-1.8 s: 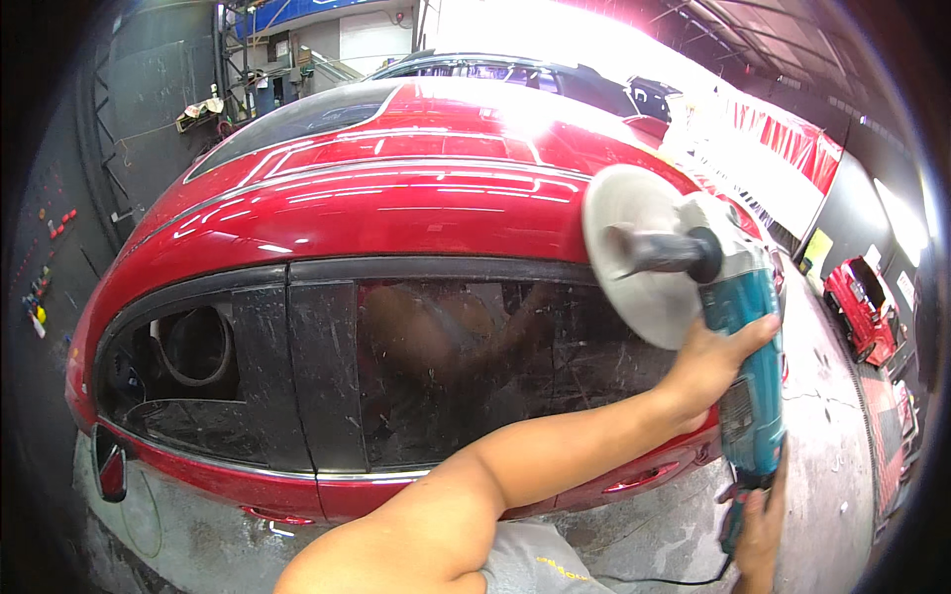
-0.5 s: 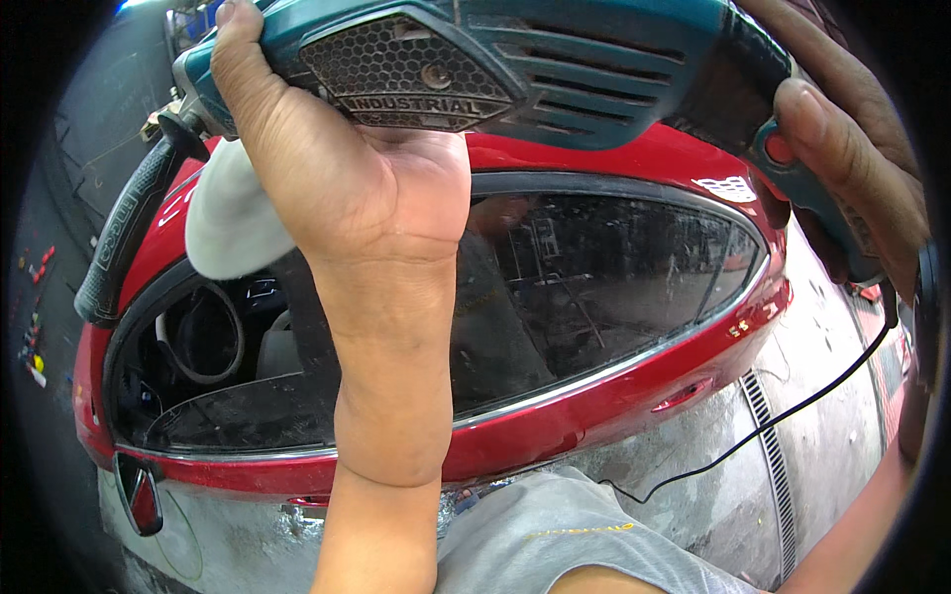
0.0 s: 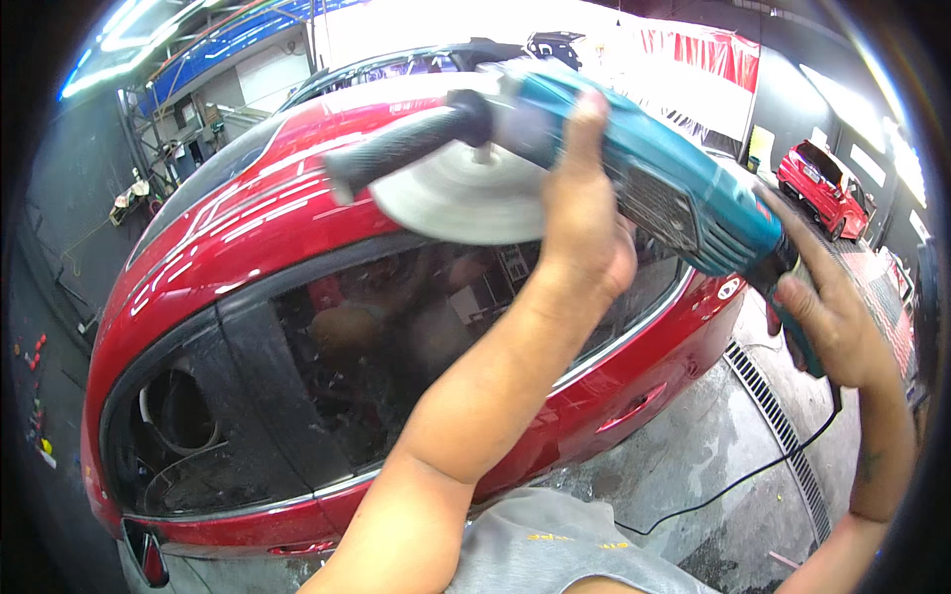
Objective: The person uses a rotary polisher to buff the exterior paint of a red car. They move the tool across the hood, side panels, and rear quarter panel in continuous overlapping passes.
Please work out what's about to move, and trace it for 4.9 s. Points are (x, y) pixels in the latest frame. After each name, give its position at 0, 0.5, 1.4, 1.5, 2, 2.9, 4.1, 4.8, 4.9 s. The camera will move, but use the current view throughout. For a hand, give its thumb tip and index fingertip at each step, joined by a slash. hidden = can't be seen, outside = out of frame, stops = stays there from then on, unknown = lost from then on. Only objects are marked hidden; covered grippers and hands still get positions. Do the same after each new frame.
teal rotary polisher with buffing pad: (602, 156) (718, 196) (393, 318) (515, 297) (621, 281) (152, 453) (148, 346) (509, 211) (647, 191)
left hand: (589, 94)/(618, 94) (742, 189)/(739, 196) (373, 363)/(416, 272) (542, 319)/(545, 269) (657, 287)/(643, 280) (139, 489)/(148, 408) (122, 363)/(152, 308) (333, 219)/(425, 168) (534, 161)/(569, 149)
right hand: (780, 278)/(761, 220) (789, 311)/(786, 278) (594, 488)/(562, 371) (631, 469)/(613, 378) (642, 458)/(634, 418) (339, 538)/(256, 465) (369, 542)/(327, 357) (696, 473)/(707, 312) (748, 418)/(752, 294)

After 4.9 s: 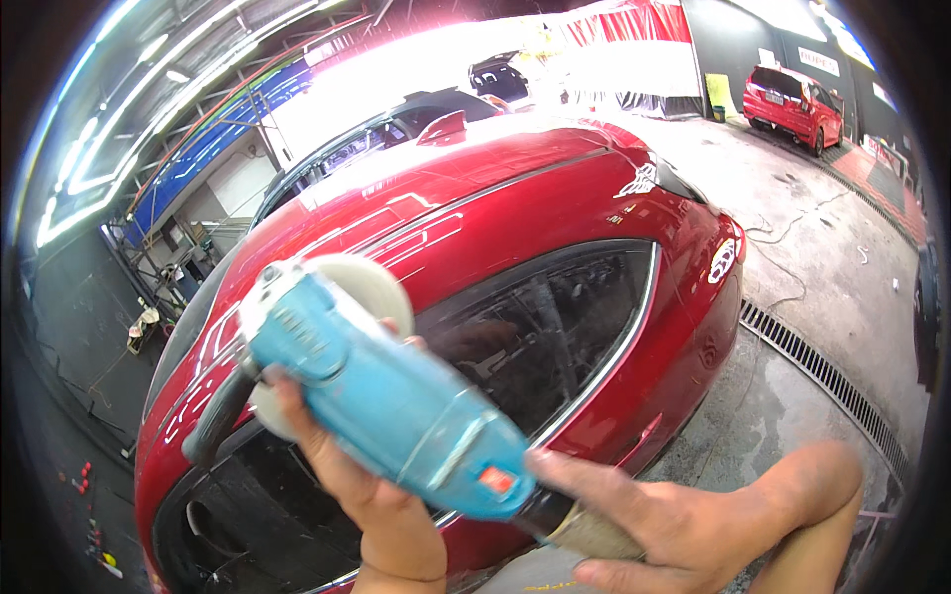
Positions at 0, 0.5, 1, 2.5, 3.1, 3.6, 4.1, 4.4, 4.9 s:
teal rotary polisher with buffing pad: (349, 374) (663, 219) (488, 362) (517, 351) (673, 260) (542, 336) (655, 280) (675, 262) (436, 423)
left hand: (265, 380)/(335, 312) (667, 203)/(676, 215) (438, 396)/(461, 320) (476, 366)/(518, 311) (676, 248)/(681, 256) (497, 364)/(521, 300) (673, 270)/(672, 274) (695, 253)/(693, 263) (435, 453)/(452, 375)
right hand: (587, 575)/(545, 447) (735, 376)/(741, 311) (634, 487)/(608, 413) (639, 489)/(619, 405) (701, 399)/(711, 345) (640, 454)/(620, 377) (683, 416)/(693, 373) (701, 385)/(703, 357) (584, 518)/(564, 440)

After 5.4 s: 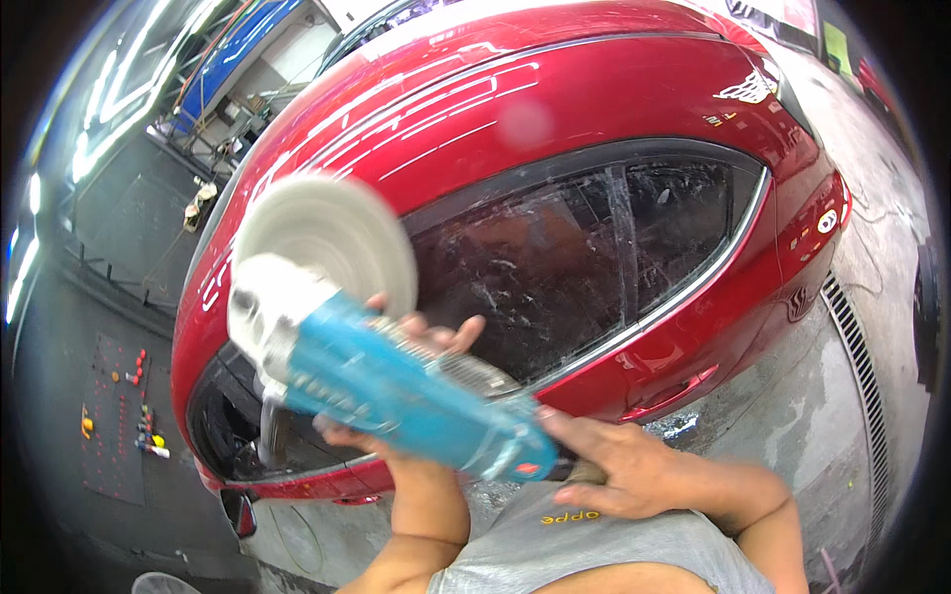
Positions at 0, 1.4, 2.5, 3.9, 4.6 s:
teal rotary polisher with buffing pad: (364, 379) (256, 362) (771, 221) (761, 355) (733, 565)
left hand: (308, 447)/(374, 298) (217, 395)/(270, 286) (806, 249)/(794, 237) (722, 435)/(783, 277) outside/(830, 535)
right hand: (558, 500)/(543, 404) (464, 539)/(418, 425) (766, 437)/(792, 360) (720, 497)/(763, 409) outside/(754, 559)

